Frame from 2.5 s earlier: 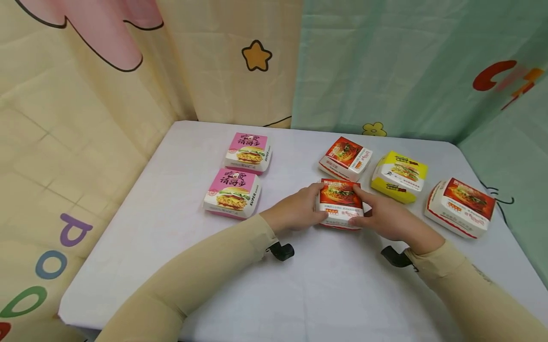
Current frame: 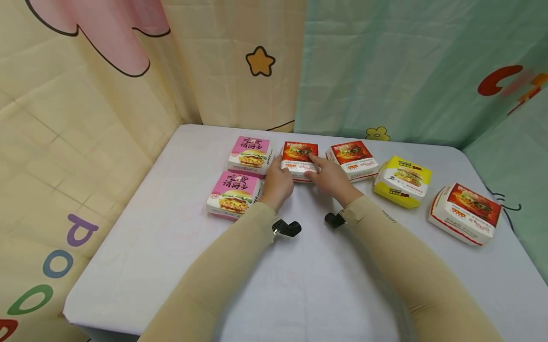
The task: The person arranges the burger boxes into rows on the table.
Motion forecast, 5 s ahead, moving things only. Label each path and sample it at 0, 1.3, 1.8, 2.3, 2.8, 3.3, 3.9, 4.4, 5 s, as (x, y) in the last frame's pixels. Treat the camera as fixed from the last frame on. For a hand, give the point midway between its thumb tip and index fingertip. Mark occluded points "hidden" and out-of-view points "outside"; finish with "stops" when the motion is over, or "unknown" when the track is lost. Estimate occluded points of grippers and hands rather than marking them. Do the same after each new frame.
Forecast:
red and white burger box: (353, 160) (353, 160) (353, 160) (353, 160) (353, 160) (351, 160) (348, 159) (349, 161) (350, 175)
right hand: (306, 163) (306, 164) (307, 164) (309, 166) (318, 165) (362, 151) (359, 158) (360, 164) (362, 178)

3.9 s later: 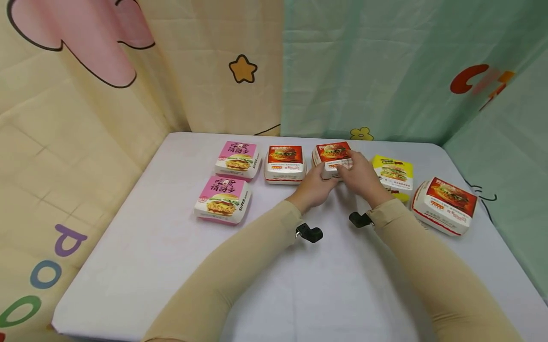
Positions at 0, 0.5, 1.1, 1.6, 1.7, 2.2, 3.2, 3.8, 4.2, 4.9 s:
red and white burger box: (333, 159) (334, 161) (335, 175) (335, 194) (333, 197) (320, 205) (292, 205) (288, 203) stops
left hand: (330, 169) (328, 171) (327, 185) (323, 201) (321, 204) (305, 212) (275, 206) (271, 202) stops
right hand: (343, 158) (343, 163) (346, 177) (346, 193) (344, 196) (331, 206) (304, 206) (300, 204) stops

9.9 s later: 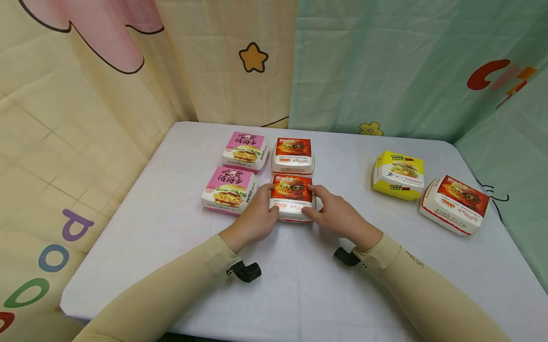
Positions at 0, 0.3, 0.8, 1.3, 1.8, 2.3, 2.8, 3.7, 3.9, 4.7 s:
right hand: (304, 199) (304, 199) (304, 199) (304, 199) (304, 197) (304, 197) (304, 197) (306, 195) (310, 194) (371, 166)

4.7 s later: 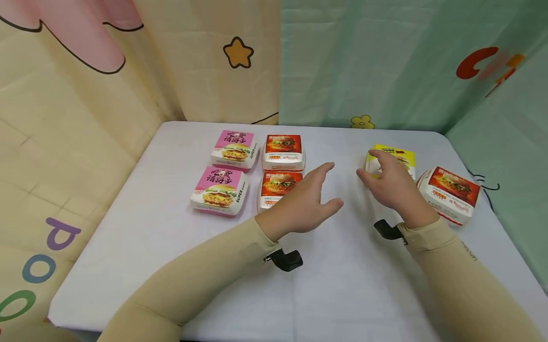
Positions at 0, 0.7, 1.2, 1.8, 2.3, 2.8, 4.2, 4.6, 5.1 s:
yellow burger box: (391, 165) (389, 167) (382, 170) (371, 172) (364, 169) (350, 162) (341, 157) stops
left hand: (337, 182) (369, 168) (373, 168) (360, 169) (352, 167) (338, 164) (330, 160) stops
right hand: (362, 160) (391, 162) (383, 171) (380, 173) (372, 171) (357, 165) (350, 160) unknown

